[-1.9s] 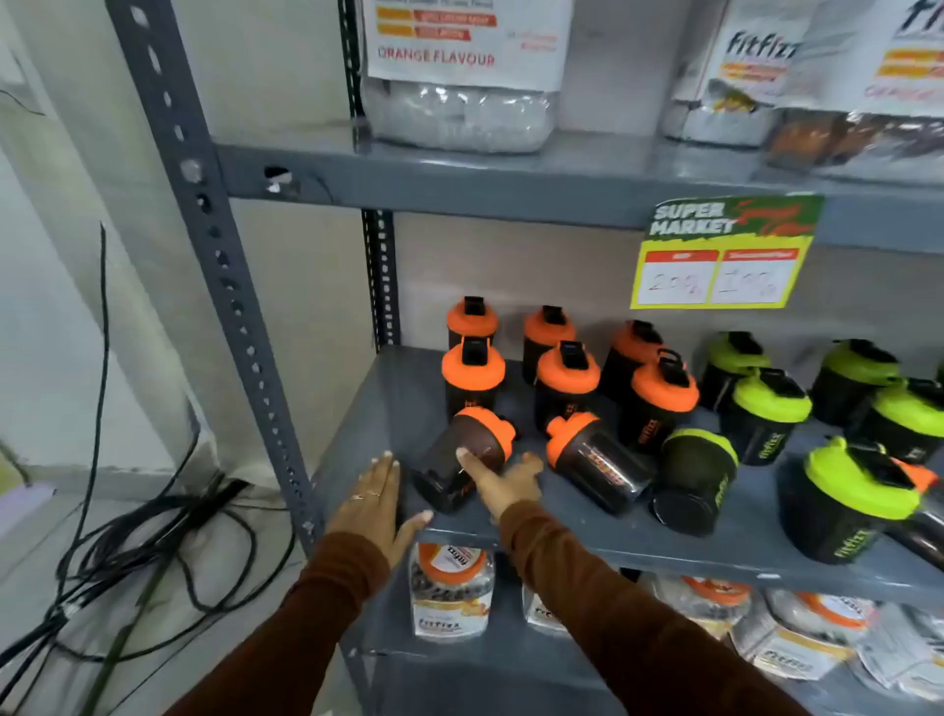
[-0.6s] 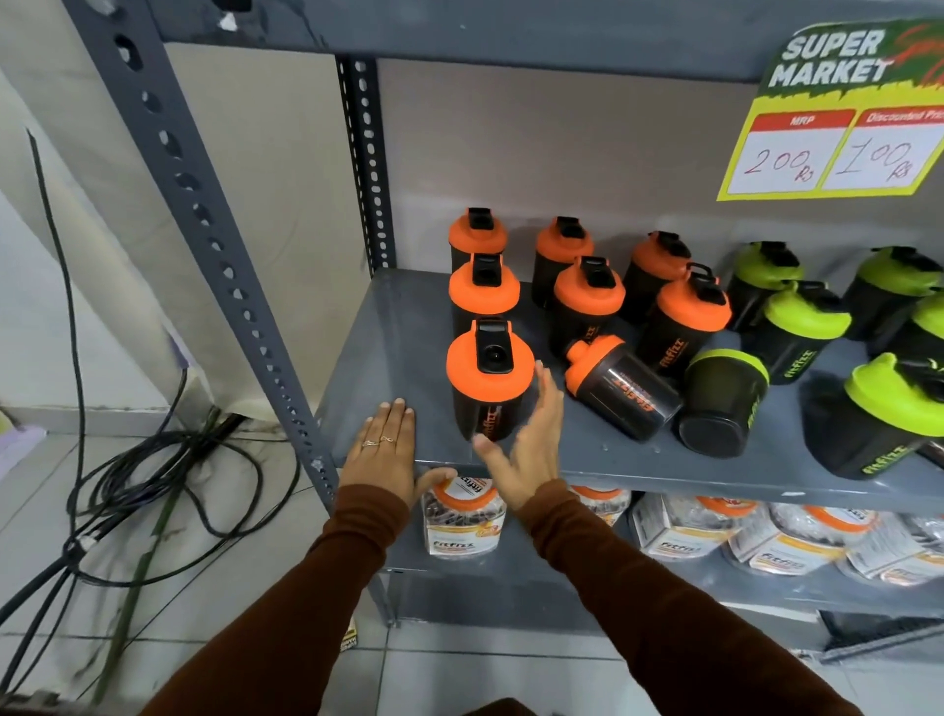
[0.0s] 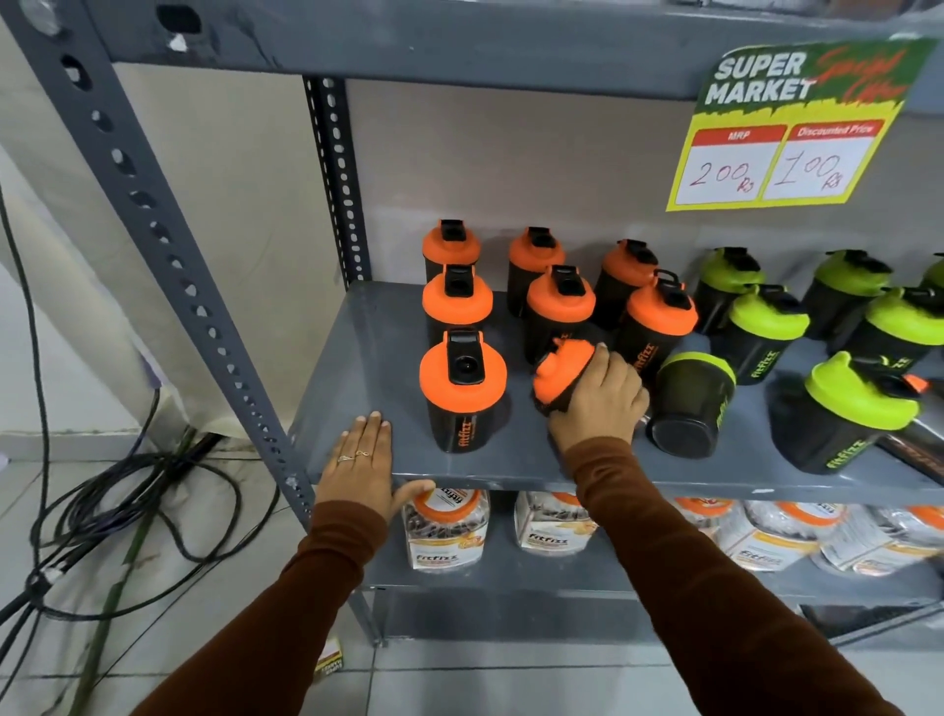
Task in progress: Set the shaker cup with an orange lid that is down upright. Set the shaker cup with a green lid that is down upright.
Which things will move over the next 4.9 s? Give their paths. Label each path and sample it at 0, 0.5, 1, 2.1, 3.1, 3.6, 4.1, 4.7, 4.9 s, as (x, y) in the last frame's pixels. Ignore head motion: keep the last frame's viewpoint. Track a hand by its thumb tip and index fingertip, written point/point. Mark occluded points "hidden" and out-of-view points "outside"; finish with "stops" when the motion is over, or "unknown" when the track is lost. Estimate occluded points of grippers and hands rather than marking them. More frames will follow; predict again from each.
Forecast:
black shaker cup with green lid: (689, 402) (689, 402) (684, 401) outside (943, 417) outside stops
black shaker cup with orange lid: (920, 425) (920, 425) (920, 425) (920, 425) (920, 425) (912, 385) outside outside (934, 352)
left hand: (433, 478)/(383, 415) (440, 474)/(393, 452) (626, 539)/(622, 486) (741, 499)/(698, 454) (737, 484)/(697, 435) (737, 484)/(694, 435) (807, 492)/(700, 432) (724, 483)/(692, 436) (685, 482)/(656, 444)
right hand: (559, 411)/(606, 347) (536, 421)/(623, 369) (661, 385)/(740, 398) (909, 330)/outside (909, 433)/outside outside outside outside (914, 415)/outside

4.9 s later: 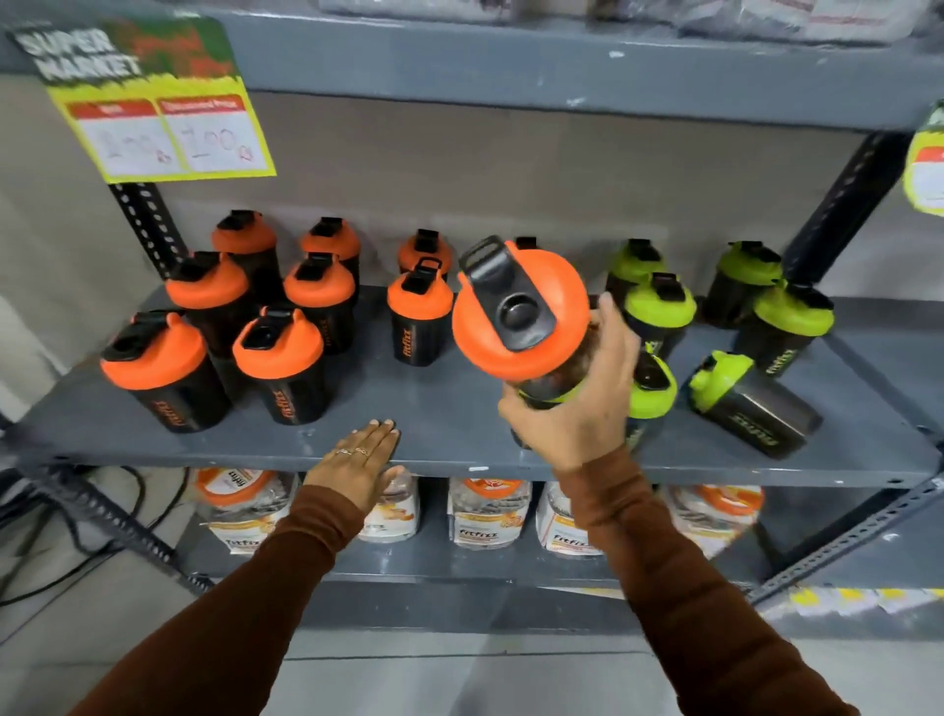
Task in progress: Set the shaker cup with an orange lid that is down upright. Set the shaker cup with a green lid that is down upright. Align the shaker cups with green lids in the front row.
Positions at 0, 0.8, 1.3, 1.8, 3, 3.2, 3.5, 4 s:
black shaker cup with green lid: (646, 399) (646, 399) (646, 399) (646, 399) (646, 399) (629, 401) (641, 391) (689, 382)
black shaker cup with orange lid: (528, 325) (437, 367) stops
black shaker cup with green lid: (754, 404) (754, 404) (754, 404) (736, 391) (777, 386) (773, 387) (769, 383) (804, 389)
left hand: (403, 460)/(392, 424) (392, 458)/(388, 417) (481, 497)/(470, 466) (549, 459)/(487, 462) (643, 464)/(574, 433) (647, 439)/(573, 406) (661, 430)/(591, 393) (708, 426)/(639, 385)
right hand: (507, 384)/(596, 297) (398, 408)/(466, 372) (591, 484)/(595, 479) (731, 413)/(759, 362) (725, 409)/(825, 403) (722, 416)/(819, 394) (735, 417)/(813, 385) (774, 425)/(841, 391)

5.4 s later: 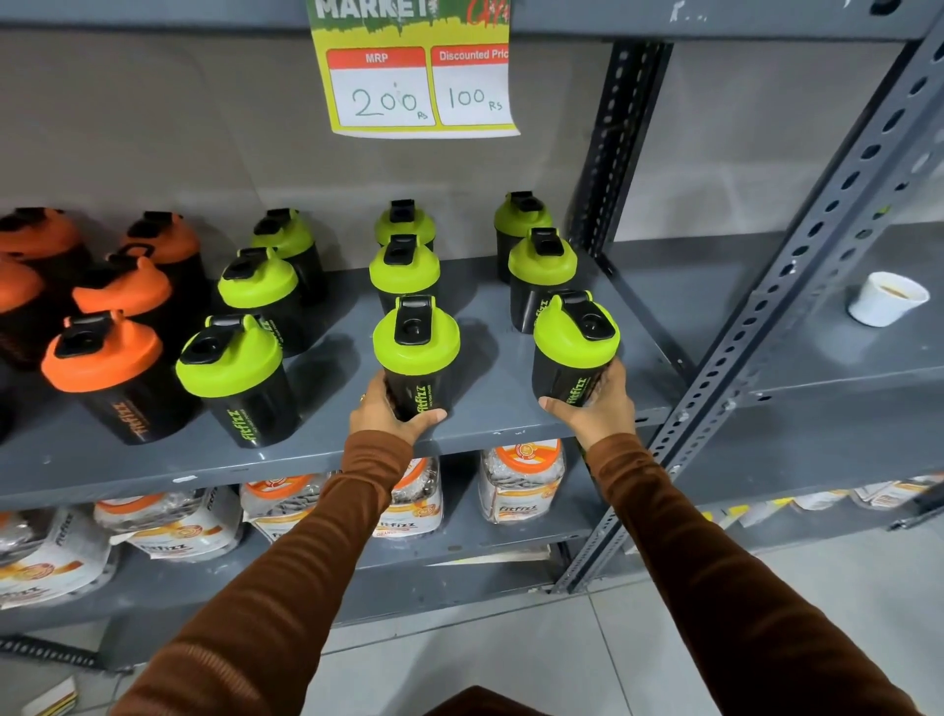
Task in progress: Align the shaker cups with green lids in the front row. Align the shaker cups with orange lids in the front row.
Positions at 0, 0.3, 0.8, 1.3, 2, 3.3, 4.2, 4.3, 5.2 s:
black shaker cup with orange lid: (116, 378) (116, 378) (116, 378) (116, 378) (116, 378) (116, 378) (109, 385) (104, 388) (80, 392)
black shaker cup with green lid: (239, 381) (239, 381) (239, 381) (239, 381) (239, 377) (243, 379) (259, 378) (262, 379) (252, 380)
left hand: (451, 413)/(401, 378) (443, 420)/(403, 381) (442, 422)/(406, 382) (445, 422)/(405, 377) (282, 415)/(187, 377) (226, 424)/(180, 405) (144, 436)/(115, 397) (138, 441)/(113, 401) (127, 447)/(90, 394)
right hand: (538, 402)/(590, 356) (542, 401)/(590, 359) (543, 398)/(589, 359) (533, 397)/(628, 360) (398, 418)/(453, 349) (315, 433)/(376, 366) (223, 434)/(283, 380) (226, 436)/(285, 385) (213, 444)/(299, 369)

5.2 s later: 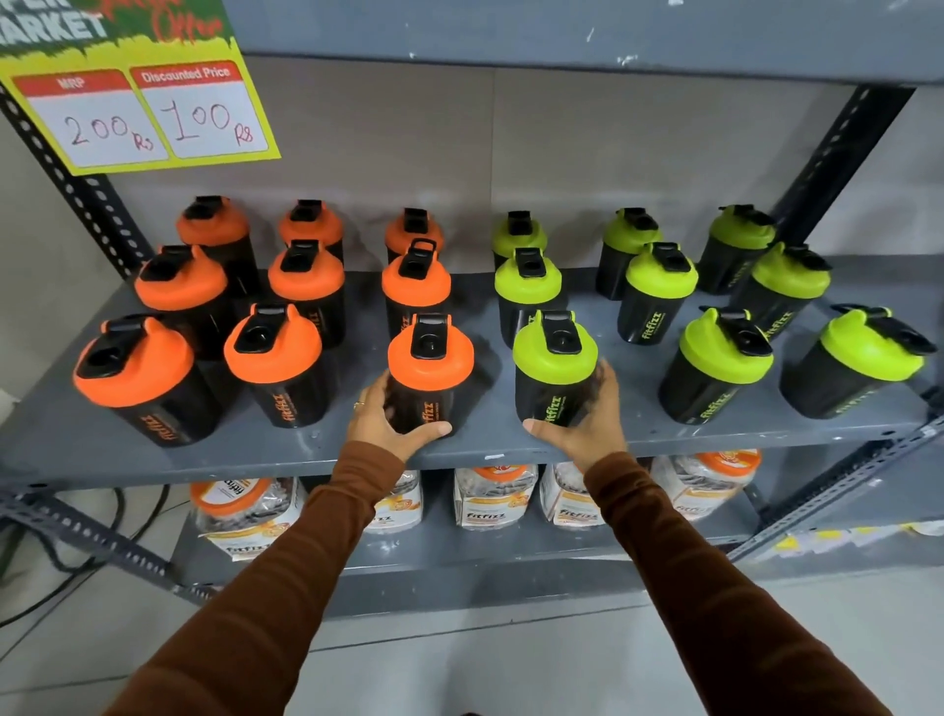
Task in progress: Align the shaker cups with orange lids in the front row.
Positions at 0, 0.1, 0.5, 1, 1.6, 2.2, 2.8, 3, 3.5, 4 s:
black shaker cup with orange lid: (147, 382) (147, 382) (147, 382) (147, 382) (147, 382) (147, 382) (172, 385) stops
black shaker cup with orange lid: (279, 366) (279, 366) (279, 366) (291, 372) (298, 378) (291, 381) (310, 378) (310, 380) (306, 384) (304, 385)
left hand: (444, 424)/(396, 374) (428, 410)/(390, 375) (328, 411)/(234, 382) (320, 420)/(279, 377) (328, 431)/(288, 386) (206, 424)/(123, 423) (194, 447)/(170, 402) (191, 453)/(169, 406) (187, 456)/(165, 408) (181, 463)/(163, 405)
right hand: (522, 427)/(584, 363) (520, 425)/(610, 369) (401, 432)/(481, 373) (401, 420)/(458, 384) (400, 425)/(458, 383) (275, 452)/(355, 379) (286, 435)/(335, 390) (287, 436)/(331, 394) (282, 441)/(331, 396) (282, 452)/(336, 395)

